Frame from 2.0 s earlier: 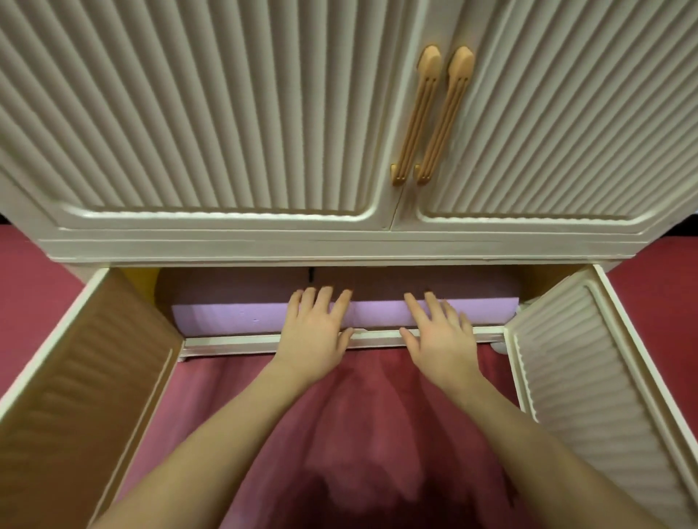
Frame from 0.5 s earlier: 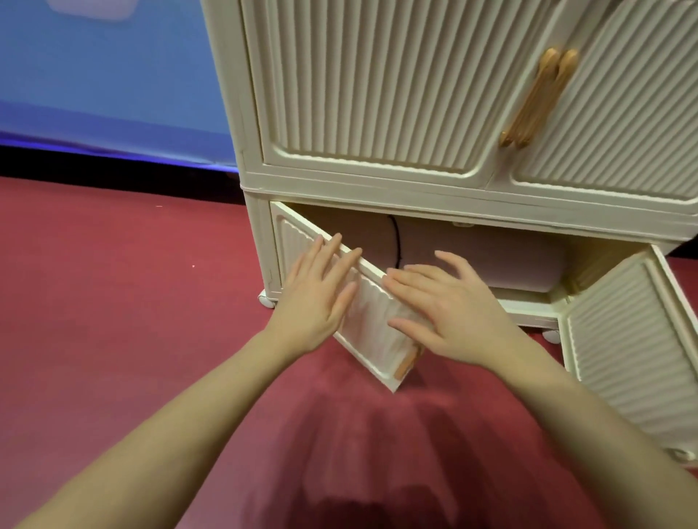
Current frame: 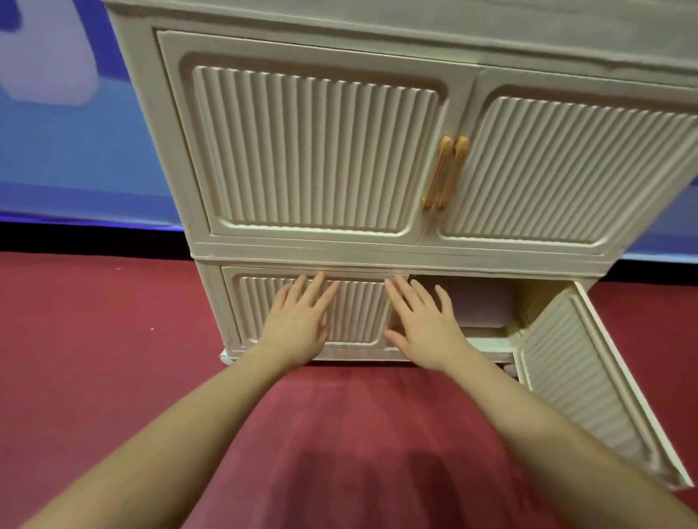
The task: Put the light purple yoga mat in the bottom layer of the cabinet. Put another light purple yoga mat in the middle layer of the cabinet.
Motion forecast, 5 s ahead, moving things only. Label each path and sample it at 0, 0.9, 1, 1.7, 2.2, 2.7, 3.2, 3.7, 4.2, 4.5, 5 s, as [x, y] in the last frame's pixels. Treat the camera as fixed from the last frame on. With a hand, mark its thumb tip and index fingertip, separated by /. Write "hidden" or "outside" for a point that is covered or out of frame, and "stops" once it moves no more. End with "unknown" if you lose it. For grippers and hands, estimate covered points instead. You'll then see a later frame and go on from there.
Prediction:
cream ribbed cabinet door: [589, 376] [567, 390] [538, 380] [483, 316] [476, 315] stops
cream ribbed cabinet door: [311, 151] [311, 151] [311, 151] [311, 151] [311, 151] [311, 151] [310, 165] [300, 184] [270, 217] [201, 197] [157, 230]
cream ribbed cabinet door: [556, 169] [556, 169] [556, 169] [556, 169] [556, 169] [556, 169] [575, 183] [591, 199] [615, 224] outside outside
left hand: [329, 318]/[334, 274] [626, 405]/[584, 352] [615, 400]/[579, 352] [413, 323]/[413, 290] [445, 253]/[440, 202] [432, 225]/[432, 167] [460, 231]/[468, 164] [510, 119]/[481, 82] [480, 115]/[411, 177] unknown
right hand: [384, 328]/[389, 277] [643, 391]/[604, 355] [610, 382]/[577, 345] [455, 331]/[458, 284] [464, 254]/[471, 207] [450, 216]/[462, 167] [489, 219]/[491, 191] [563, 132]/[568, 83] [651, 185]/[631, 136] unknown

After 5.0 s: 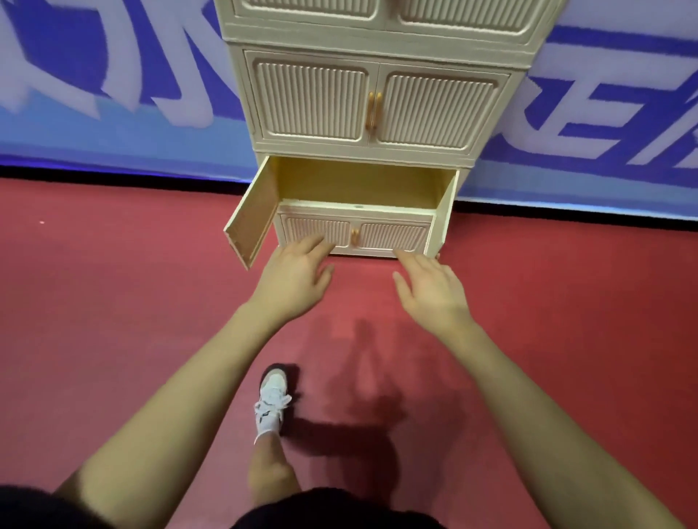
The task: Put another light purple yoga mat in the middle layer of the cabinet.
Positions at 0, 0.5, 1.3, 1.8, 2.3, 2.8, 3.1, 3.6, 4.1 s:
left hand: [329, 264]/[326, 247] outside/[353, 482] outside outside outside outside outside outside outside
right hand: [395, 269]/[395, 247] [447, 499]/[435, 450] outside outside outside outside outside outside outside

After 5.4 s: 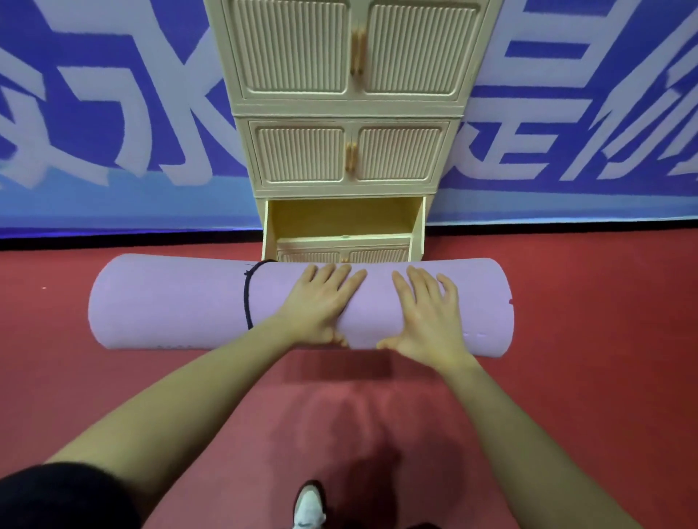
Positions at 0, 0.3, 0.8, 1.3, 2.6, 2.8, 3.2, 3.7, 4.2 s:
light purple rolled yoga mat: [300, 305] [305, 227] [334, 190] [354, 225] [341, 256] [338, 244] [336, 237] [331, 240] [337, 232]
left hand: [339, 366]/[350, 284] [326, 293]/[344, 236] [346, 243]/[367, 205] [348, 265]/[383, 244] [331, 281]/[361, 269] [331, 270]/[357, 254] [338, 265]/[359, 244] [344, 258]/[358, 235] [350, 244]/[359, 221]
right hand: [387, 368]/[404, 293] [367, 299]/[390, 245] [372, 251]/[401, 217] [368, 282]/[407, 267] [339, 295]/[371, 289] [337, 274]/[366, 272] [349, 273]/[373, 257] [354, 268]/[373, 245] [364, 262]/[377, 234]

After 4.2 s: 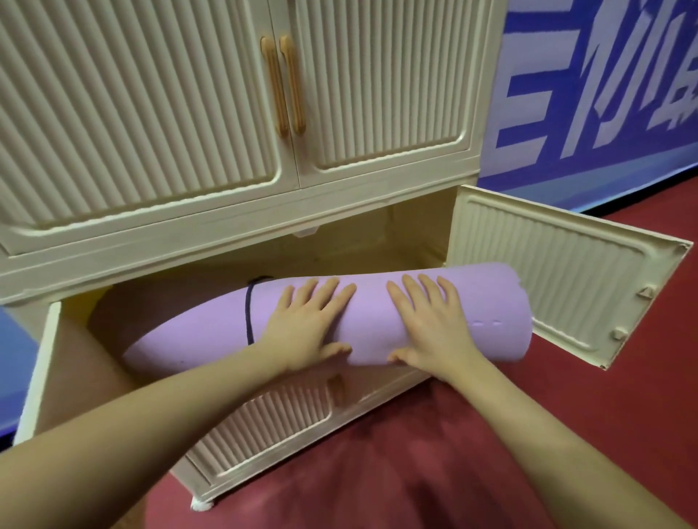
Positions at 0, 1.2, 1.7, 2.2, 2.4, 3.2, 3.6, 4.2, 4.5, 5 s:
light purple rolled yoga mat: [314, 320] [313, 302] [306, 300] [303, 299] [296, 289] [280, 312] [282, 311] [297, 288] stops
cream ribbed cabinet door: [82, 404] [82, 404] [82, 404] [82, 404] [82, 404] [82, 404] [82, 404] [82, 404] [101, 372] [173, 365]
left hand: [348, 343]/[350, 279] [349, 348]/[325, 268] [346, 339]/[324, 267] [344, 326]/[328, 261] [339, 309]/[324, 253] [347, 325]/[329, 288] [352, 319]/[330, 288] [268, 282]/[257, 276] [98, 342]/[129, 349] [169, 353]/[168, 300]
right hand: [399, 376]/[402, 295] [392, 339]/[384, 263] [403, 329]/[395, 250] [409, 314]/[397, 249] [402, 294]/[390, 237] [385, 308]/[384, 267] [385, 296]/[382, 266] [359, 239]/[357, 226] [213, 283]/[233, 277] [255, 387]/[254, 339]

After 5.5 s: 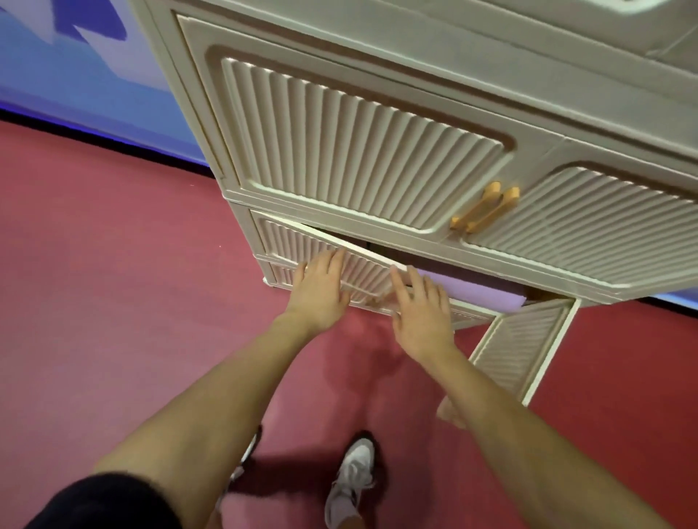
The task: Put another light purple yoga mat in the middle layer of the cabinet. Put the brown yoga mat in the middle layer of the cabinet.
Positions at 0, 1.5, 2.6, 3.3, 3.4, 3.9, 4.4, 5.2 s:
cream ribbed cabinet door: [333, 267] [326, 250] stops
cream ribbed cabinet door: [518, 354] [499, 299] [468, 292] stops
cream ribbed cabinet door: [349, 147] [349, 147] [349, 147] [345, 186] [329, 184] [231, 204] [199, 239] [199, 239]
cream ribbed cabinet door: [594, 229] [594, 229] [594, 229] [656, 271] [639, 271] outside outside outside
left hand: [347, 282]/[339, 244] [434, 330]/[433, 295] [468, 265]/[481, 195] [517, 305]/[534, 217] [510, 323]/[526, 231] outside/[337, 409] unknown
right hand: [395, 322]/[396, 275] [474, 325]/[497, 282] [489, 251]/[513, 197] [563, 314]/[600, 236] [561, 339]/[616, 260] outside unknown

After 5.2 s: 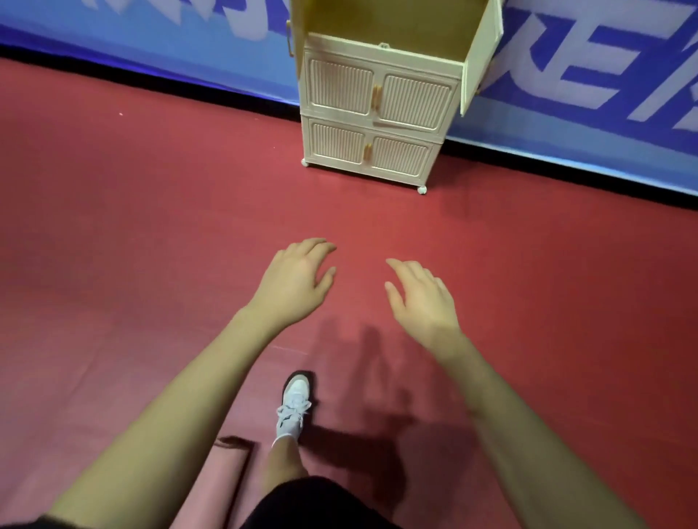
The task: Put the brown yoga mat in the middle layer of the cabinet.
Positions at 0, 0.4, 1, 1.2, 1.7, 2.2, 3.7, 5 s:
pinkish brown rolled yoga mat: [216, 485] [216, 485] [216, 485] [216, 485] outside outside outside outside
left hand: [331, 268]/[330, 248] [317, 462]/[308, 421] outside/[202, 513] outside/[181, 509] [216, 525]/[192, 498] [226, 528]/[193, 499] outside/[284, 484] outside
right hand: [389, 278]/[390, 255] [393, 441]/[387, 407] outside/[271, 520] [232, 527]/[237, 499] [221, 505]/[218, 481] [223, 510]/[222, 482] outside/[309, 486] outside

